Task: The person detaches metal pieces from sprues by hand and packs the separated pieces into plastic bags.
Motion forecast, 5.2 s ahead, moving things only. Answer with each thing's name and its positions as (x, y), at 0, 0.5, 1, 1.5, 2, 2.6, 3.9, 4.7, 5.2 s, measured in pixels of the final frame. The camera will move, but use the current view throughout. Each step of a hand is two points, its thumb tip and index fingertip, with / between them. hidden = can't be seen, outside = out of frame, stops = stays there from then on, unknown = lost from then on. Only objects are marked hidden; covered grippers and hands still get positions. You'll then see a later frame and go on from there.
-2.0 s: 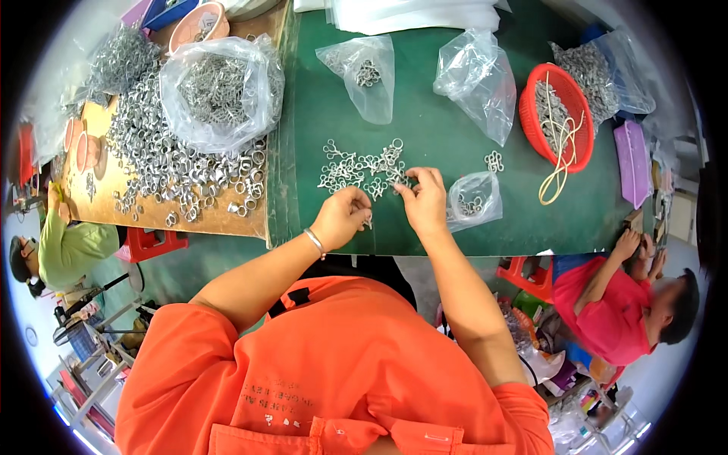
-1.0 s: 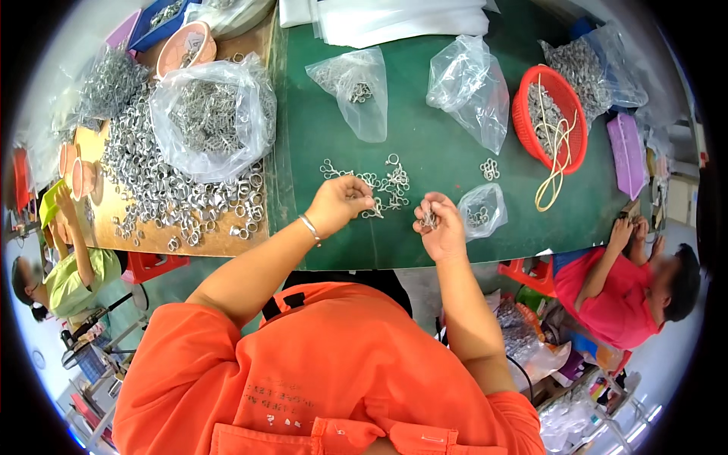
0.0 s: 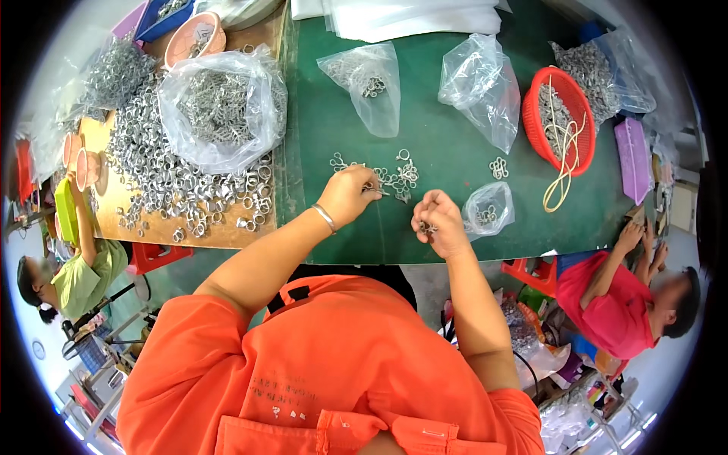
bunch of metal clasps: (369, 187) (347, 181) (357, 169) (383, 179) (388, 166) (383, 176) (375, 209) (385, 221) (387, 212)
handful of metal clasps: (428, 227) (426, 204) (412, 198) (432, 208) (434, 182) (439, 196) (433, 205) (444, 222) (441, 222)
single metal ring: hidden hidden hidden hidden hidden hidden (410, 195) (414, 217) (414, 217)
left hand: (377, 192)/(373, 183) (351, 166)/(352, 169) (372, 178)/(370, 163) (382, 184)/(382, 167) (397, 169)/(395, 167) (403, 184)/(403, 183) (395, 204)/(397, 200) (405, 208)/(407, 212) (404, 211)/(407, 211)
right hand: (422, 210)/(424, 202) (413, 204)/(417, 194) (411, 193)/(414, 190) (424, 210)/(426, 200) (423, 178)/(424, 169) (421, 197)/(423, 181) (416, 200)/(419, 200) (428, 218)/(428, 209) (426, 222)/(426, 212)

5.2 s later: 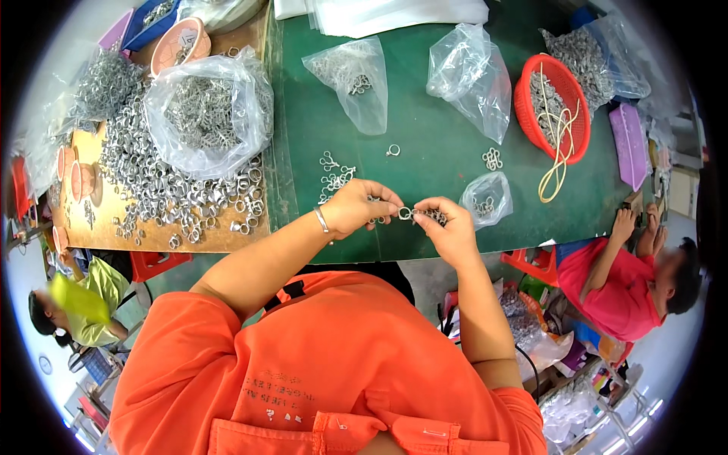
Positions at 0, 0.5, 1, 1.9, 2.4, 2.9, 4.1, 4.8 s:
clear plastic bag of metal clasps: (354, 81) (354, 81) (354, 81) (354, 81) (354, 81) (354, 81) (346, 62) (349, 76)
bunch of metal clasps: (377, 209) (350, 153) (308, 162) (338, 184) (304, 177) (344, 177) (348, 80) hidden
handful of metal clasps: (433, 216) (425, 189) (395, 183) (388, 194) (410, 207) (408, 190) (363, 88) hidden
small bunch of metal clasps: (336, 180) (336, 180) (336, 180) (336, 180) (336, 180) (336, 180) (336, 180) (338, 196)
single metal ring: (405, 213) (399, 161) stops
left hand: (396, 208)/(398, 207) (364, 153)/(366, 148) (317, 167)/(318, 150) (341, 189)/(340, 174) (313, 160)/(317, 164) (351, 188)/(347, 176) (348, 94)/(331, 45) (329, 126)/(324, 113)
right hand: (419, 217)/(418, 207) (410, 178)/(411, 173) (382, 183)/(387, 180) (374, 195)/(378, 188) (430, 192)/(420, 189) (392, 193)/(398, 185) (368, 84)/(355, 60) (350, 194)/(346, 180)

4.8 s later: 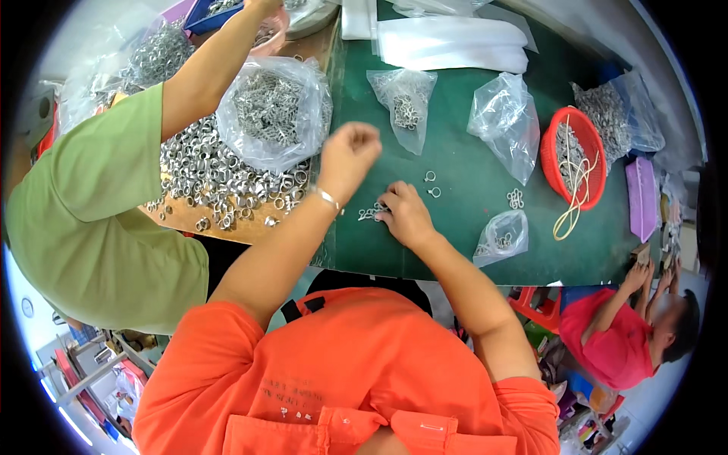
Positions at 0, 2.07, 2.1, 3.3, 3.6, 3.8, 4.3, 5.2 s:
clear plastic bag of metal clasps: (404, 106) (404, 106) (404, 106) (400, 105) (414, 118) (396, 169) stops
small bunch of metal clasps: (373, 212) (386, 175) (388, 165) hidden hidden hidden hidden hidden
left hand: (379, 146)/(375, 134) (393, 191)/(392, 182) (397, 179)/(396, 170) (392, 125)/(388, 132) (385, 115)/(382, 130) (369, 155)/(362, 167) (360, 156)/(358, 166) (367, 151)/(364, 162)
right hand: (383, 213)/(382, 199) (418, 207)/(423, 191) (431, 204)/(437, 190) (429, 173)/(446, 157) (449, 125)/(448, 133) (435, 170)/(436, 179) (508, 199)/(521, 193) (503, 197)/(507, 194)

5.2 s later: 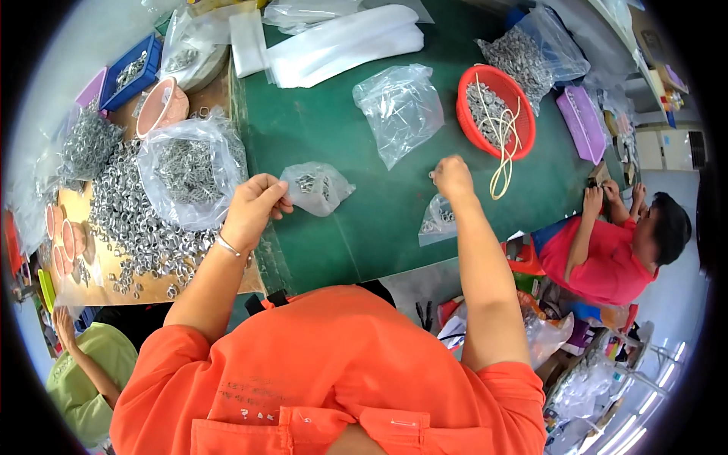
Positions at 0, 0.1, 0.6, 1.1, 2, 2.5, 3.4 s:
clear plastic bag of metal clasps: (315, 188) (315, 190) (315, 189) (297, 147) (277, 127) stops
small clear bag of metal rings: (439, 218) (439, 218) (439, 218) (445, 212) (375, 219) (368, 213) (354, 196)
small cluster of metal rings: (433, 175) (434, 172) (431, 176) (441, 215) (381, 250) (403, 226) (390, 202)
left hand: (283, 182)/(284, 193) (281, 183)/(283, 193) (320, 215)/(288, 149) (285, 139)/(283, 133) (266, 154)/(245, 139) (364, 216)/(342, 200) (332, 211)/(329, 200)
right hand: (435, 173)/(439, 169) (433, 173)/(438, 168) (432, 175)/(437, 168) (443, 222)/(442, 210) (380, 253)/(368, 238) (398, 214)/(394, 204) (382, 209)/(381, 192)

